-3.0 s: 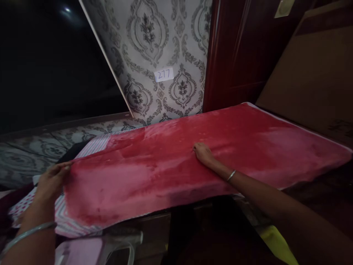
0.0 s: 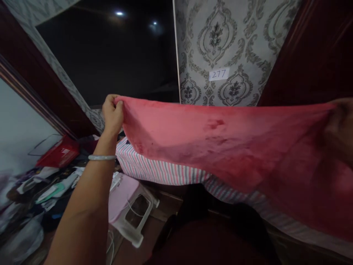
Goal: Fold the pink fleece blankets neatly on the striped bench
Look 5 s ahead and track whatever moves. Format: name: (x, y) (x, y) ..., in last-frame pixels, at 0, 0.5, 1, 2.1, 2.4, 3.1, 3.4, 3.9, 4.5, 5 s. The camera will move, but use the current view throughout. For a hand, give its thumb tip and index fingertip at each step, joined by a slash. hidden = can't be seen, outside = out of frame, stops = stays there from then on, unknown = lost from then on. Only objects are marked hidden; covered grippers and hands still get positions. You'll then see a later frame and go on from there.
coral-pink fleece blanket: (259, 151) (258, 114) (237, 132) (211, 145) (212, 146) (222, 138) (228, 138) (234, 139) (246, 144) (245, 142)
left hand: (123, 100)/(122, 101) (116, 78)/(115, 75) (129, 97)/(129, 95) (159, 125)/(160, 124) (160, 125)/(159, 123) (149, 146)/(149, 147) (149, 145)/(148, 148) (147, 151)/(146, 154) (147, 151)/(145, 154) (151, 149)/(147, 151)

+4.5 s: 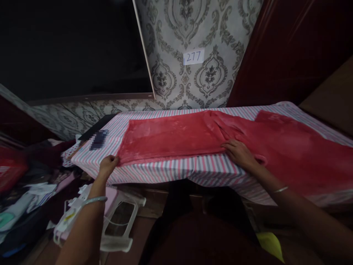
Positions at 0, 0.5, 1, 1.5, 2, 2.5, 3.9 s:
coral-pink fleece blanket: (223, 137) (223, 135) (220, 134) (220, 134) (215, 134) (214, 134) (224, 135)
left hand: (118, 158)/(116, 162) (123, 154)/(117, 158) (122, 154)/(119, 155) (123, 155)/(118, 157) (123, 154)/(120, 160) (124, 157)/(119, 162) (124, 152)/(120, 155)
right hand: (226, 148)/(219, 147) (218, 152)/(210, 147) (220, 149)/(212, 147) (213, 152)/(209, 147) (176, 156)/(170, 153) (175, 157)/(172, 157) (220, 151)/(210, 144)

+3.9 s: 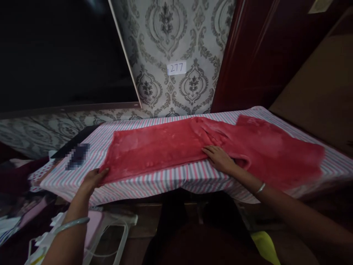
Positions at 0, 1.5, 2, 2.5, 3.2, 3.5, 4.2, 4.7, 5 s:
coral-pink fleece blanket: (212, 141) (206, 130) (194, 106) (192, 142) (190, 144) (190, 145) stops
left hand: (109, 168)/(104, 173) (80, 127)/(82, 125) (70, 87)/(75, 89) unknown
right hand: (210, 157)/(200, 151) (230, 115)/(220, 111) (208, 77)/(200, 75) (187, 155)/(177, 155) (191, 165)/(183, 164) (187, 166)/(182, 164) (157, 154)/(153, 149) (146, 139)/(145, 134) (146, 130)/(146, 128)

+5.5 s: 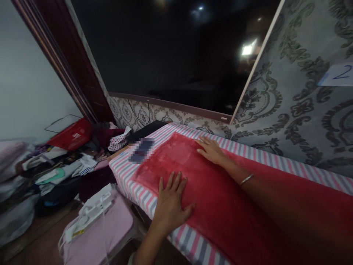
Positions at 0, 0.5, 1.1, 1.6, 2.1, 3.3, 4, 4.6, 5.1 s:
coral-pink fleece blanket: (259, 206) (259, 206) (259, 206) (259, 206) outside outside hidden hidden hidden
left hand: (195, 206)/(187, 179) (194, 208)/(188, 180) (193, 208)/(188, 181) (187, 194)/(185, 175) (201, 180)/(199, 169) (269, 211)/(268, 189) unknown
right hand: (200, 149)/(197, 141) (180, 146)/(179, 138) (175, 144)/(176, 139) (246, 214)/(238, 191) unknown

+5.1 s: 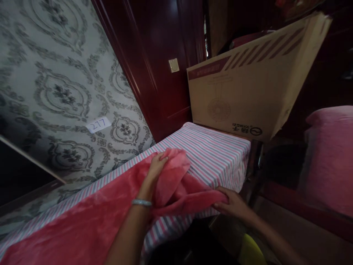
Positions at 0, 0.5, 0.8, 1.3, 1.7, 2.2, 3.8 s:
coral-pink fleece blanket: (127, 197) (126, 209) (123, 212) (124, 212) (123, 209) (127, 203) (149, 182)
left hand: (168, 158)/(169, 156) (177, 211)/(188, 203) (175, 189)/(177, 202) (175, 176)/(176, 172) (179, 177)/(184, 175) (162, 212)/(167, 198) (170, 197)/(175, 188)
right hand: (214, 201)/(213, 198) (198, 192)/(191, 192) (198, 190)/(201, 190) (203, 177)/(195, 176) (191, 172)/(179, 153) (212, 144)/(212, 140) (227, 121)/(229, 121)

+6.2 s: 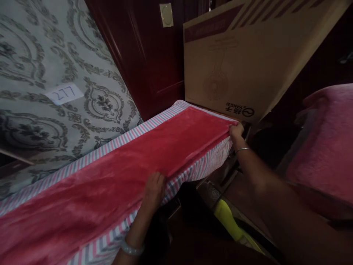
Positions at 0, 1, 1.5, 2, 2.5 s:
coral-pink fleece blanket: (127, 173) (147, 159) (144, 158) (150, 158) (155, 155)
left hand: (163, 178)/(166, 178) (192, 162)/(194, 150) (192, 166)/(194, 153) (150, 141)/(151, 136) (134, 138)/(133, 143)

